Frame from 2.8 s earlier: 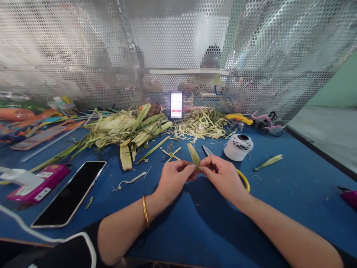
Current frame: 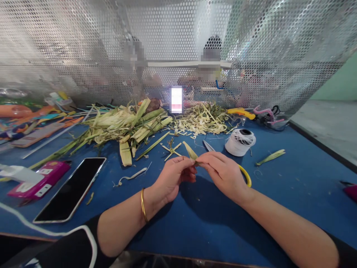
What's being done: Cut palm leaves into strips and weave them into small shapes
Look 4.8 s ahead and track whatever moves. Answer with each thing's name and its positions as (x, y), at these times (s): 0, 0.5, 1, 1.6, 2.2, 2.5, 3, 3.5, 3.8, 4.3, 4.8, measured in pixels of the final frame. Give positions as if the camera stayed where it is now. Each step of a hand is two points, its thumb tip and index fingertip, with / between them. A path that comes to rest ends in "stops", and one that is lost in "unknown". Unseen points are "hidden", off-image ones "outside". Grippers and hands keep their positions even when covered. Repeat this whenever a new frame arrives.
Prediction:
small folded palm leaf piece: (191, 153) (194, 152) (193, 152) (192, 154) (194, 155) (194, 155) (193, 155) (198, 157) (194, 155) (194, 157) (199, 156)
right hand: (204, 163)/(194, 164) (202, 161)/(200, 165) (200, 162)/(199, 162) (201, 162)/(197, 166) (200, 160)/(200, 164) (200, 160)/(201, 160) (200, 163)/(199, 167) (199, 162)/(201, 163) (200, 163)/(198, 162) (199, 163)/(199, 167) (199, 162)/(200, 166)

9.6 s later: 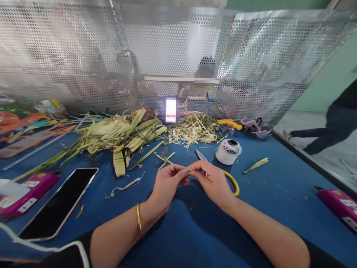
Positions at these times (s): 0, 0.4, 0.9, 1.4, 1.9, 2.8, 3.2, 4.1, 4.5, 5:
small folded palm leaf piece: (188, 170) (191, 171) (189, 171) (191, 172) (190, 173) (194, 177) (195, 181) (188, 167) (179, 157) (180, 158)
left hand: (191, 169)/(188, 172) (192, 171)/(191, 173) (189, 169)/(189, 172) (192, 174)/(193, 176) (192, 172)/(192, 178) (196, 179)/(196, 179) (197, 182)/(195, 183) (189, 169)/(187, 168) (182, 160)/(178, 159) (183, 162)/(180, 161)
right hand: (191, 171)/(190, 174) (192, 170)/(194, 170) (192, 170)/(191, 173) (192, 169)/(193, 168) (190, 171)/(192, 173) (192, 173)/(194, 177) (191, 176)/(193, 180) (217, 176)/(211, 161) (208, 192)/(202, 162) (204, 193)/(198, 171)

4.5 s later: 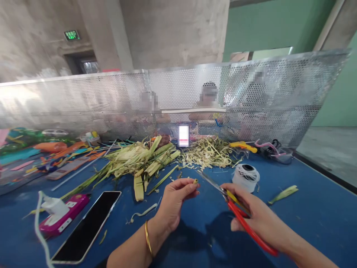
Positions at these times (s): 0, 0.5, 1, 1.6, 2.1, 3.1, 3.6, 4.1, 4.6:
small folded palm leaf piece: (196, 182) (197, 183) (197, 183) (197, 184) (197, 189) (200, 195) stops
red and yellow handled scissors: (232, 201) (233, 207) (232, 209) (231, 202) (229, 214) stops
white thread spool: (245, 178) (245, 178) (245, 178) (245, 178) (245, 178) (245, 178) (245, 178) (245, 178) (231, 175)
left hand: (199, 184)/(195, 184) (200, 186)/(196, 186) (200, 185)/(197, 187) (198, 185)/(195, 185) (199, 190)/(197, 190) (204, 194)/(203, 199) (203, 194)/(201, 199) (203, 194)/(201, 199) (200, 193)/(201, 198)
right hand: (228, 222)/(219, 188) (225, 223)/(216, 197) (222, 219)/(213, 196) (227, 208)/(223, 194) (233, 214)/(224, 210) (223, 176)/(221, 169) (227, 177)/(226, 171) (224, 174)/(225, 175) (229, 197)/(222, 194)

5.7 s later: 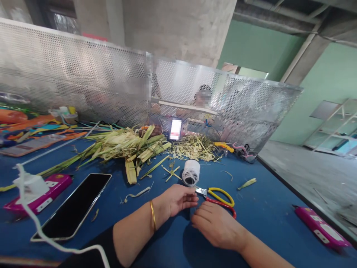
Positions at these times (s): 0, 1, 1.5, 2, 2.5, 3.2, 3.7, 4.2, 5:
small folded palm leaf piece: (195, 190) (193, 178) (189, 174) (184, 168) (182, 167) (185, 171) (189, 176) (185, 178) (188, 184)
red and yellow handled scissors: (212, 197) (212, 197) (212, 197) (213, 196) (236, 210) (236, 193) (237, 198) (233, 192) (233, 192)
white thread spool: (191, 173) (229, 165) (228, 167) (232, 167) stops
left hand: (198, 189)/(197, 193) (194, 178)/(193, 180) (188, 175)/(189, 176) (183, 169)/(184, 170) (181, 168)/(182, 168) (185, 172)/(186, 172) (193, 178)/(188, 180) (189, 180)/(184, 182) (187, 185)/(184, 178)
right hand: (197, 220)/(193, 222) (231, 170)/(228, 156) (227, 166)/(228, 157) (226, 203)/(213, 191) (232, 217)/(226, 205) (223, 184)/(226, 196) (231, 200)/(232, 200) (202, 178)/(203, 187) (189, 183)/(188, 186)

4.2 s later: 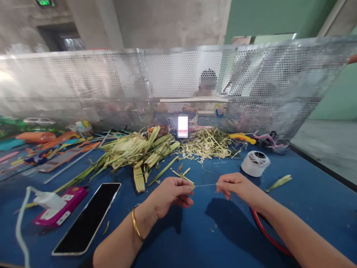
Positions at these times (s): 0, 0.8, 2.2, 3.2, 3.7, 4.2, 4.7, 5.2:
small folded palm leaf piece: (193, 187) (197, 192) (204, 189) (213, 182) (205, 191) (204, 193) (202, 189) (205, 197)
left hand: (198, 189)/(193, 190) (197, 193)/(192, 185) (200, 191)/(203, 195) (203, 189)/(206, 190) (206, 189)/(209, 194) (206, 188)/(210, 193) (203, 191)/(206, 193) (207, 201)/(209, 204)
right hand: (215, 184)/(218, 194) (198, 191)/(198, 194) (205, 184)/(206, 190) (214, 177)/(214, 182) (206, 186)/(206, 191) (206, 186)/(207, 191) (214, 185)/(208, 182) (210, 192)/(209, 198)

